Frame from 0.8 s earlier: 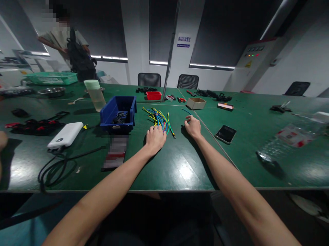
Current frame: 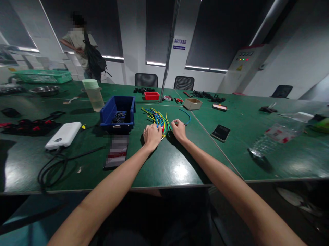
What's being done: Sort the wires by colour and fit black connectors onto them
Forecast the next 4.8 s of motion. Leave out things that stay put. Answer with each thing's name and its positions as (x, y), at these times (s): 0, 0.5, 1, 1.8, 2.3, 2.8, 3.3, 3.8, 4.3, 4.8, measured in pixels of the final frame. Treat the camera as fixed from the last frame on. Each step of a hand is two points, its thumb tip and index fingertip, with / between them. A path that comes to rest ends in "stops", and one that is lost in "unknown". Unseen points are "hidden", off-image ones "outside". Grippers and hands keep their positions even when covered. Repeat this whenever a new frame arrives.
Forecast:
blue wire with ring terminal: hidden hidden (156, 121) (163, 113) (177, 117) (184, 111) (184, 113) (177, 112) (178, 114) (181, 113)
left hand: (159, 126)/(158, 129) (156, 125)/(157, 128) (154, 123)/(155, 125) (160, 123)/(162, 124) (168, 128)/(169, 128) (166, 130)/(170, 129) (129, 101)/(132, 99) (126, 119)/(123, 119) (121, 120)/(124, 118) (119, 118)/(122, 117)
right hand: (173, 123)/(172, 125) (174, 123)/(173, 124) (173, 124)/(173, 125) (174, 124)/(175, 127) (172, 119)/(172, 126) (179, 116)/(178, 124) (183, 117)/(181, 124) (180, 117)/(180, 125) stops

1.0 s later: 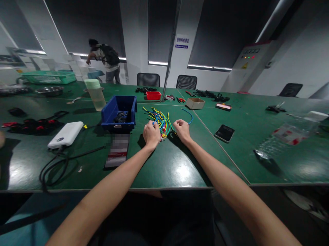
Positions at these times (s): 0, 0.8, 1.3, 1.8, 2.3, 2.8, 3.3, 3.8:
blue wire with ring terminal: (157, 121) (165, 113) (179, 116) (186, 110) (186, 112) (179, 111) (180, 113) (183, 113)
left hand: (155, 123)/(157, 125) (161, 123)/(163, 124) (169, 128)/(171, 128) (168, 130)/(172, 129) (130, 101)/(133, 98) (127, 119)/(125, 118) (122, 120)/(125, 118) (120, 118)/(124, 117)
right hand: (175, 124)/(174, 125) (175, 124)/(177, 126) (174, 119)/(173, 126) (181, 116)/(180, 124) (185, 116)/(183, 124) (182, 117)/(182, 125) stops

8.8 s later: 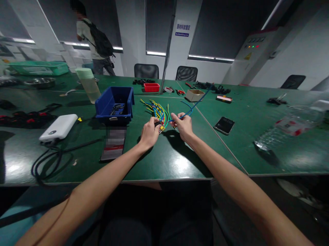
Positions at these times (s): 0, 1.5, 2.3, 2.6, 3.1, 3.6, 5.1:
right hand: (172, 113)/(179, 118) (166, 119)/(173, 118) (167, 119)/(174, 118) (167, 119)/(173, 118) (166, 120)/(172, 118) stops

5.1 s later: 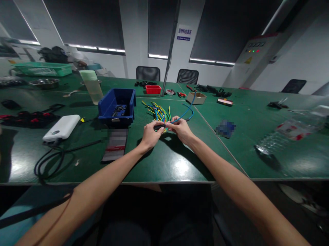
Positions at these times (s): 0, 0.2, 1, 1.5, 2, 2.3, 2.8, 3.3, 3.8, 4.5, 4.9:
black connector sleeve: (159, 126) (160, 126) (159, 125) (159, 125) (159, 125) (159, 126) (159, 126) (162, 122) stops

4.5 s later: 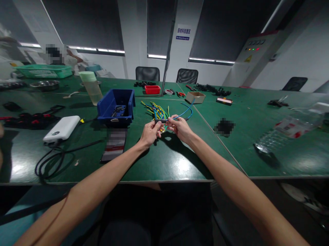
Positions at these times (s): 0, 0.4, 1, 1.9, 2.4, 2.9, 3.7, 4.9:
blue wire with ring terminal: (185, 113) (185, 113) (185, 112) (184, 112) (183, 113) (179, 112) (188, 106) (190, 104)
black connector sleeve: (161, 121) (161, 121) (161, 121) (162, 121) (161, 121) (162, 124) (174, 121) (189, 117)
left hand: (163, 122)/(164, 125) (163, 122)/(164, 126) (164, 123)/(165, 127) (163, 123)/(165, 128) (163, 123)/(163, 129) (166, 125)/(164, 133) (165, 127)/(165, 128) (165, 129)/(166, 131)
right hand: (168, 119)/(172, 120) (168, 120)/(171, 120) (169, 120)/(172, 120) (168, 119)/(172, 119) (166, 120)/(167, 120) (166, 120)/(171, 114) (175, 118)/(181, 110) (190, 115)/(190, 112)

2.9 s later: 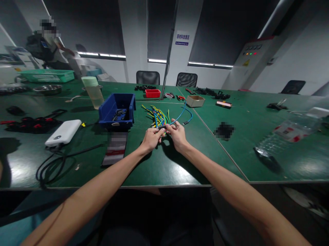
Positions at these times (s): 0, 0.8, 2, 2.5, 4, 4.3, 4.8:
blue wire with ring terminal: (179, 116) (184, 108) (185, 107) (180, 108) (189, 112) stops
black connector sleeve: (162, 128) (174, 125) (189, 121) (187, 121) stops
left hand: (166, 129)/(164, 137) (165, 131)/(165, 132) (165, 133)/(166, 135) (166, 134)/(167, 136) (168, 135)/(165, 139) (161, 126)/(159, 129) (120, 100)/(120, 96)
right hand: (166, 124)/(171, 118) (176, 122)/(181, 114) (190, 119)/(190, 115) (188, 120)/(189, 117) (197, 117)/(197, 117) stops

